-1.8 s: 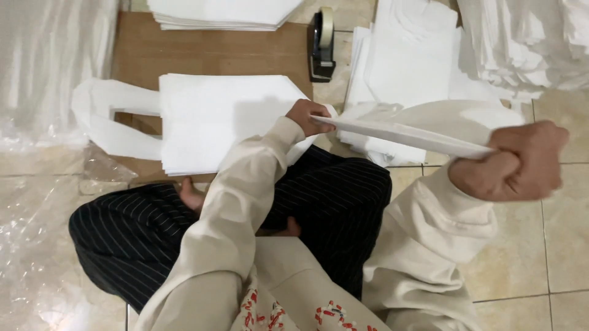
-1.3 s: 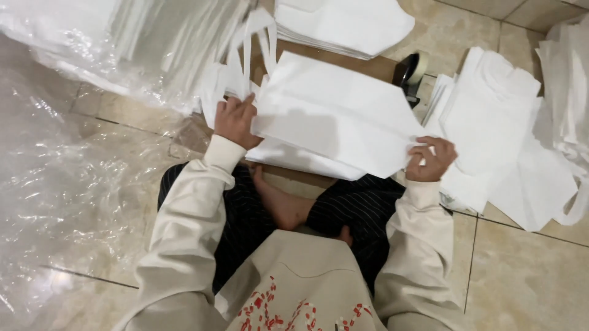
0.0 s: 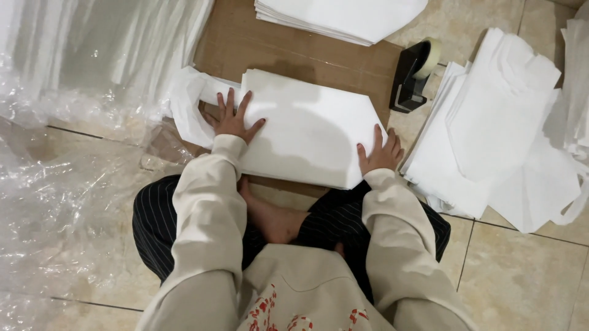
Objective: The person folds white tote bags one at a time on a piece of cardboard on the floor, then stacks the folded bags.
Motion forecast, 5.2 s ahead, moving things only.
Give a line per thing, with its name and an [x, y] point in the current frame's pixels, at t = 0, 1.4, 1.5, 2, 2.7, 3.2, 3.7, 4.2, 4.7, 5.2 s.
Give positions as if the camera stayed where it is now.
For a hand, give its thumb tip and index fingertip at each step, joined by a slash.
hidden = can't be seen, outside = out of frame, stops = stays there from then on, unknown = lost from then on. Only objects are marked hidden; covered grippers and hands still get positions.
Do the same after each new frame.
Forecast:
white tote bag: [311, 126] [325, 148] [325, 148] [325, 148] [325, 148] hidden hidden hidden hidden hidden
white tote bag: [502, 110] [502, 110] [502, 110] [497, 143] [449, 159] [308, 126] [311, 130] [319, 131] [318, 130] [313, 128]
left hand: [264, 119]/[251, 92] [354, 129]/[355, 113] [385, 146]/[386, 130] [451, 197]/[460, 184] [312, 156]/[317, 139] [240, 174]/[245, 133] [297, 160]/[291, 130] [266, 130]/[247, 100] [263, 137]/[245, 109] [216, 88]/[203, 92]
right hand: [358, 145]/[378, 126] [432, 147]/[454, 131] [446, 162]/[475, 141] [482, 205]/[480, 199] outside [379, 160]/[376, 149] [385, 156]/[390, 155] [393, 158]/[399, 151] [390, 158]/[403, 151] [388, 159]/[404, 149]

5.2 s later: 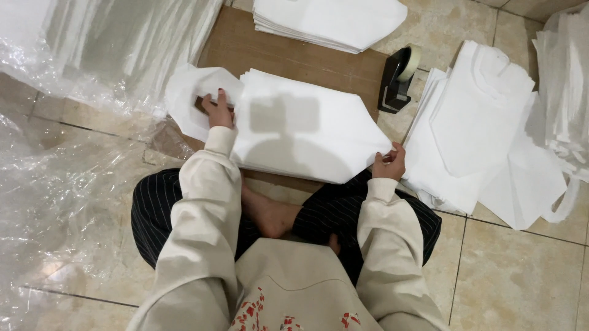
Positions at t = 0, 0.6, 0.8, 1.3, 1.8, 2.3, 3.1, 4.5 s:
left hand: [219, 89]/[207, 94] [266, 109]/[236, 108] [263, 112]/[237, 112] [267, 119]/[244, 114] [262, 124]/[238, 112] [256, 138]/[241, 122] [251, 133]/[241, 121] [246, 135]/[239, 132]
right hand: [380, 154]/[395, 144] [370, 147]/[392, 134] [367, 150]/[390, 144] [368, 162]/[385, 153] [387, 162]/[409, 149] [368, 165]/[386, 152] [378, 160]/[380, 161] [372, 162]/[376, 157]

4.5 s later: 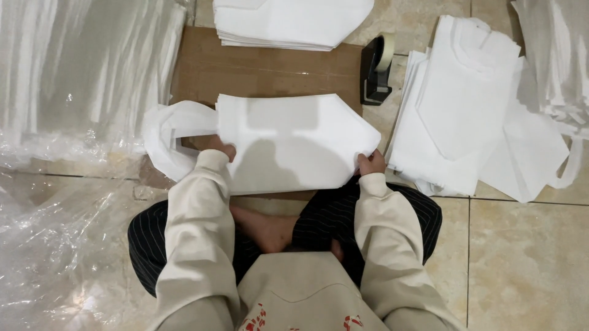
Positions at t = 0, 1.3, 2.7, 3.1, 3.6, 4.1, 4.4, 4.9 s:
left hand: [228, 154]/[221, 151] [348, 183]/[344, 140] [311, 144]/[307, 144] [309, 142]/[303, 147] [334, 166]/[319, 141] [317, 149]/[310, 143] [314, 147]/[306, 143] [340, 169]/[321, 141]
right hand: [361, 157]/[365, 151] [365, 155]/[380, 145] [350, 159]/[357, 162] [350, 158]/[354, 145] [340, 164]/[337, 153] [352, 158]/[368, 155] [357, 156]/[362, 155] [337, 168]/[343, 147]

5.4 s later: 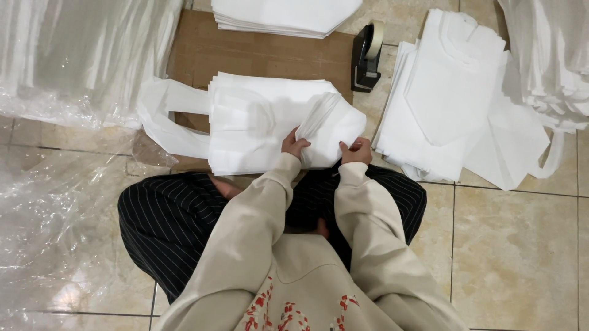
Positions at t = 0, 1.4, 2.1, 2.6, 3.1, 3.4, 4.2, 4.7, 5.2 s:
left hand: [308, 142]/[304, 126] [310, 145]/[303, 126] [309, 146]/[304, 125] [307, 146]/[302, 124] [323, 155]/[308, 124] [309, 145]/[304, 122] [306, 147]/[302, 124] [326, 154]/[308, 129] [308, 144]/[305, 130]
right hand: [342, 142]/[356, 141] [340, 144]/[346, 145] [343, 148]/[351, 140] [338, 145]/[340, 149] [324, 156]/[323, 138] [325, 156]/[323, 135] [337, 143]/[342, 148] [327, 153]/[322, 135] [341, 142]/[359, 139]

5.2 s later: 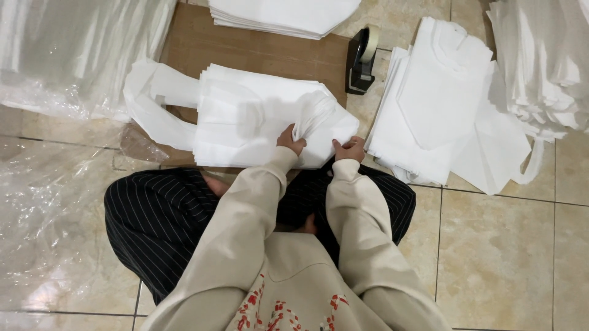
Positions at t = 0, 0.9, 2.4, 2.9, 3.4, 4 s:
stack of white tote bags: [267, 118] [265, 116] [265, 117] [264, 115] [268, 117] [257, 107]
left hand: [302, 142]/[299, 128] [319, 150]/[304, 130] [319, 148]/[307, 131] [308, 140]/[302, 130] [324, 165]/[312, 135] [220, 145]/[246, 136]
right hand: [335, 141]/[352, 139] [321, 151]/[325, 128] [323, 153]/[322, 135] [338, 140]/[342, 141] [321, 124]/[343, 130] [317, 116]/[354, 106]

